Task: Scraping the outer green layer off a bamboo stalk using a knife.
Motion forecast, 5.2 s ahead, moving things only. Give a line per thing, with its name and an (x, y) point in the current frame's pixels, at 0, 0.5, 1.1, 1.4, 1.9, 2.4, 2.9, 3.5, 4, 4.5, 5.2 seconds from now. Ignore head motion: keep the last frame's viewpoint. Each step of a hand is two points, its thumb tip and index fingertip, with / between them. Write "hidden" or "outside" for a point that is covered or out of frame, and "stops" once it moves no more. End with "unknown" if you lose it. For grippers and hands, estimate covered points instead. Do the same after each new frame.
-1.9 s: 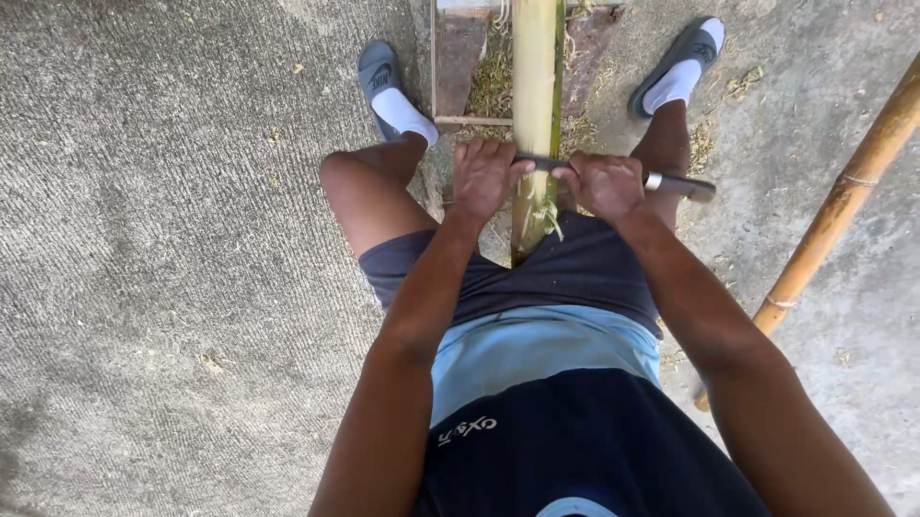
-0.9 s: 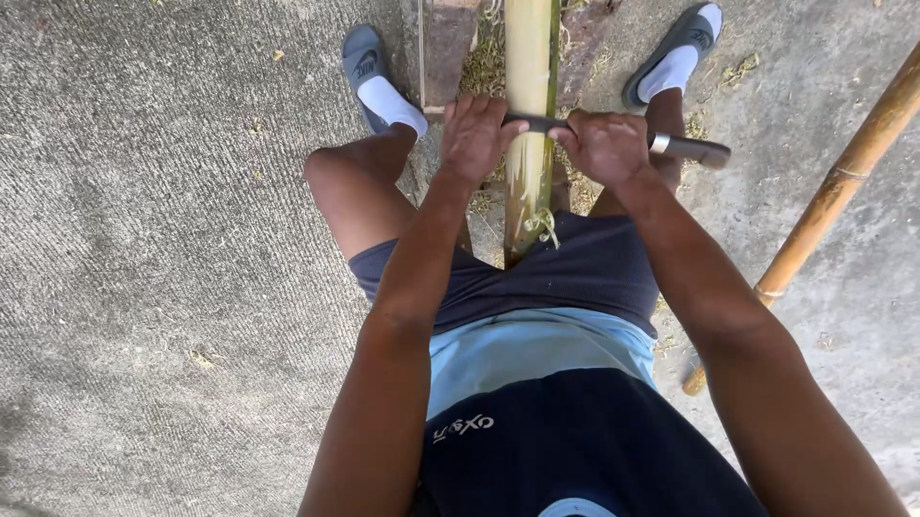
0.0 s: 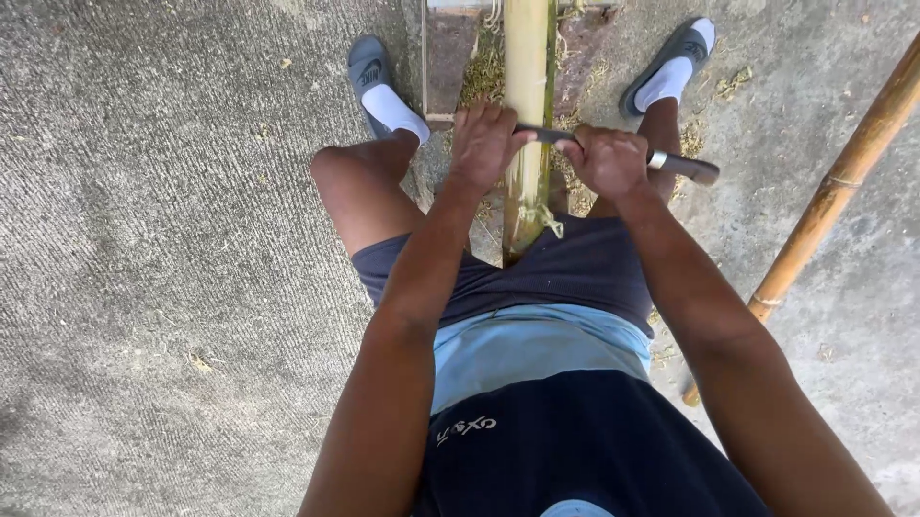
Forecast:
large knife with dark handle: (586, 144) (578, 224) (573, 206) (579, 132) (577, 147) (580, 230) (579, 134) (577, 176) (571, 192) (577, 169) (582, 154)
partly scraped green bamboo stalk: (528, 86) (528, 86) (528, 86) (528, 86) (528, 86) (528, 86) (528, 86) (528, 86) (528, 86) (528, 86) (533, 64)
left hand: (536, 137)/(513, 126) (518, 217)/(506, 202) (524, 192)/(503, 180) (524, 126)/(500, 117) (524, 144)/(506, 129) (523, 222)/(503, 211) (529, 130)/(507, 117) (530, 161)/(510, 149) (523, 188)/(504, 173) (529, 166)/(509, 156) (563, 223)/(547, 221)
right hand: (556, 140)/(583, 146) (555, 218)/(568, 218) (545, 196)/(564, 200) (546, 133)/(572, 145) (545, 144)/(573, 154) (550, 225)/(572, 231) (549, 131)/(576, 143) (550, 166)/(571, 174) (549, 191)/(560, 185) (549, 172)/(570, 173) (569, 151)/(589, 163)

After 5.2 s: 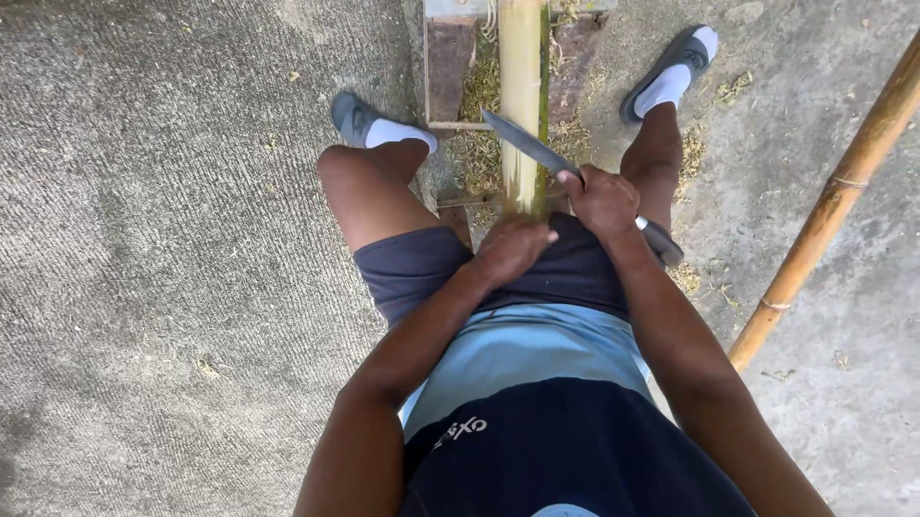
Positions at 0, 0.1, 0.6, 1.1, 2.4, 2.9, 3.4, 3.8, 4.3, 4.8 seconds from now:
large knife with dark handle: (575, 177) (578, 172) (590, 42) (581, 60) (563, 131) (570, 28) (563, 110) (572, 21) (568, 27) (576, 77)
partly scraped green bamboo stalk: (523, 92) (527, 90) (518, 39) (512, 20) (551, 15) stops
left hand: (557, 244)/(542, 242) (548, 230)/(531, 227) (559, 158)/(494, 135) (529, 162)/(523, 137) (483, 129)/(481, 99) outside/(461, 25) (479, 51)/(469, 67) outside outside (519, 0)/(489, 21)
right hand: (562, 174)/(583, 185) (566, 162)/(585, 173) (590, 55)/(602, 64) (577, 66)/(586, 79) (570, 145)/(585, 106) (620, 48)/(626, 29) (611, 100)/(625, 108) (620, 33)/(631, 23) (609, 53)/(615, 46) (617, 96)/(630, 104)

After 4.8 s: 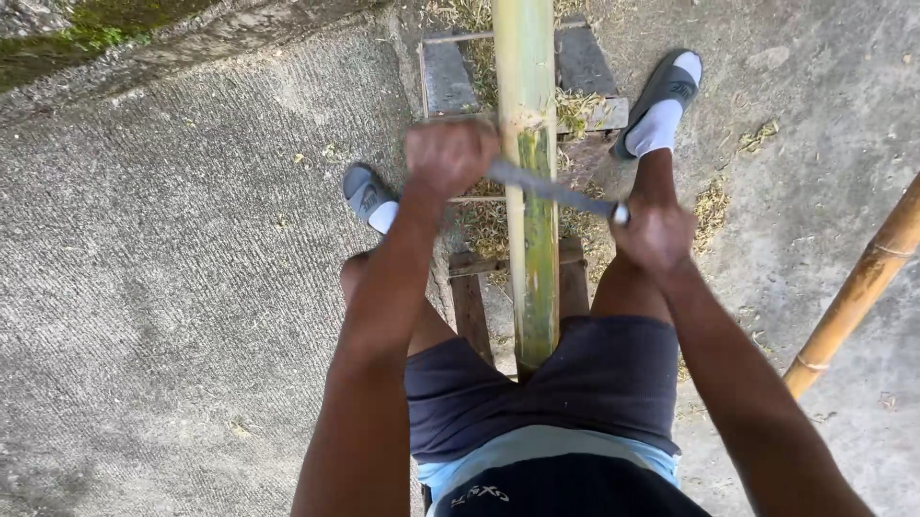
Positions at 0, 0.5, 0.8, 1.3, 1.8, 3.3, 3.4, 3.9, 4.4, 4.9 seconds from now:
large knife with dark handle: (568, 198) (571, 219) (561, 154) (555, 148) (549, 156) (555, 180) (558, 201) (557, 189) (545, 161) (548, 165)
left hand: (500, 135)/(471, 149) (485, 145)/(469, 166) (468, 66)/(459, 86) (471, 54)/(449, 77) (459, 54)/(441, 81) (483, 72)/(467, 90) (490, 94)/(474, 112) (496, 79)/(480, 98) (500, 45)/(476, 75) (503, 51)/(482, 66)
right hand: (615, 206)/(630, 214) (619, 226)/(629, 232) (607, 176)/(623, 169) (601, 164)/(613, 167) (593, 180)/(606, 181) (597, 198)/(607, 209) (597, 219)/(612, 228) (596, 207)/(603, 213) (580, 200)/(583, 199) (576, 199)/(586, 204)

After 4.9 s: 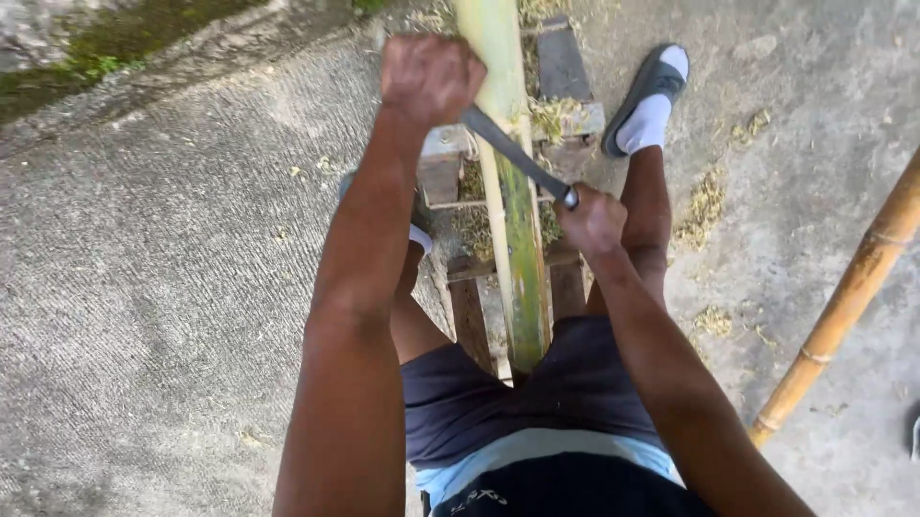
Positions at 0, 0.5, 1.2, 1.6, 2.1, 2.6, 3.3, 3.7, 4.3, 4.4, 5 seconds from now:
large knife with dark handle: (532, 169) (531, 183) (537, 201) (532, 215) (538, 211) (548, 150) (552, 174) (529, 172) (529, 174) (529, 157) (518, 126)
left hand: (475, 61)/(456, 76) (477, 76)/(453, 96) (469, 115)/(452, 115) (459, 109)/(453, 107) (463, 143)/(444, 145) (442, 82)/(432, 84) (457, 115)/(446, 131) (433, 146)/(422, 154) (488, 122)/(446, 132) (488, 89)/(449, 112) (440, 42)/(438, 56)
right hand: (565, 201)/(576, 205) (561, 214)/(572, 218) (574, 212)/(582, 208) (574, 227)/(583, 230) (588, 227)/(601, 228) (598, 172)/(609, 163) (607, 191)/(617, 187) (554, 176)/(562, 164) (524, 175)/(546, 176) (526, 160)/(550, 170) (520, 136)/(547, 150)

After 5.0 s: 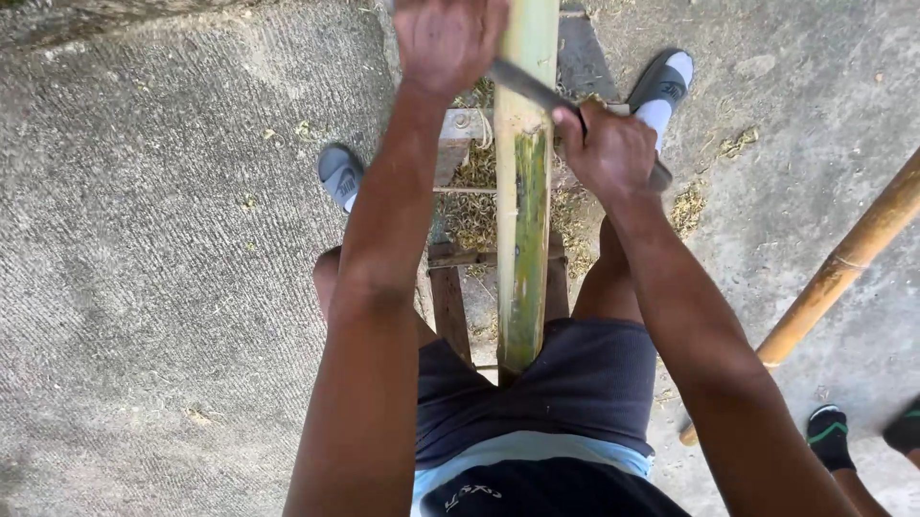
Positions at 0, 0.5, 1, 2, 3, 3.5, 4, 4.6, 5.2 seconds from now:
large knife with dark handle: (565, 109) (582, 153) (567, 133) (572, 136) (573, 128) (571, 142) (571, 127) (571, 144) (575, 133)
left hand: (501, 3)/(489, 18) (543, 50)/(502, 75) (518, 33)/(498, 68) (520, 35)/(501, 67) (556, 17)/(524, 47) (569, 28)/(527, 62) (559, 26)/(531, 47) (558, 38)/(519, 73) (582, 27)/(536, 61)
right hand: (563, 120)/(585, 138) (583, 153)/(602, 173) (573, 147)/(592, 170) (576, 145)/(594, 165) (571, 144)/(583, 158) (572, 150)/(579, 166) (572, 146)/(577, 164) (578, 150)/(587, 166) (578, 144)/(583, 159)

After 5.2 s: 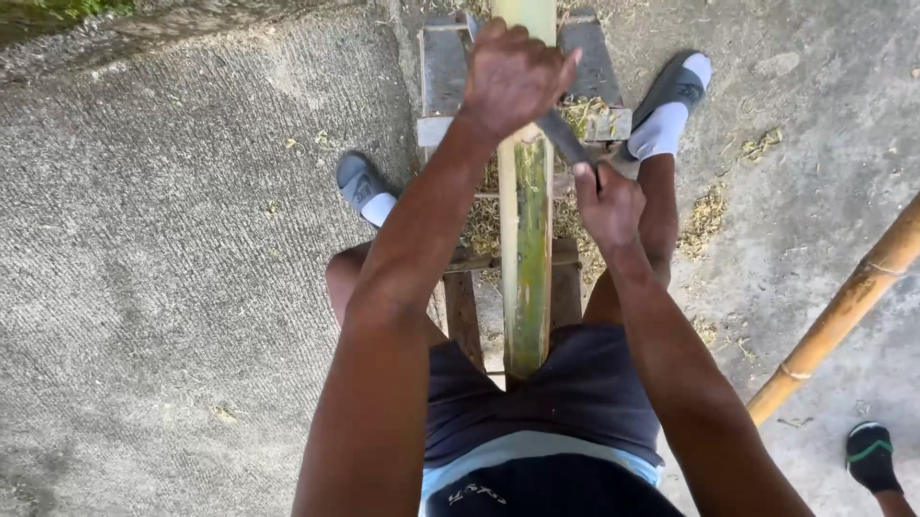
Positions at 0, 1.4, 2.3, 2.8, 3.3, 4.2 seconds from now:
large knife with dark handle: (574, 151) (574, 143) (571, 158) (571, 163) (554, 143) (553, 139)
left hand: (575, 49)/(532, 82) (579, 43)/(543, 68) (574, 54)/(538, 80) (566, 57)/(531, 79) (525, 32)/(509, 43) (503, 38)/(486, 70)
right hand: (578, 161)/(585, 174) (572, 161)/(581, 185) (574, 166)/(578, 183) (577, 167)/(582, 182) (564, 154)/(579, 160) (562, 151)/(580, 156)

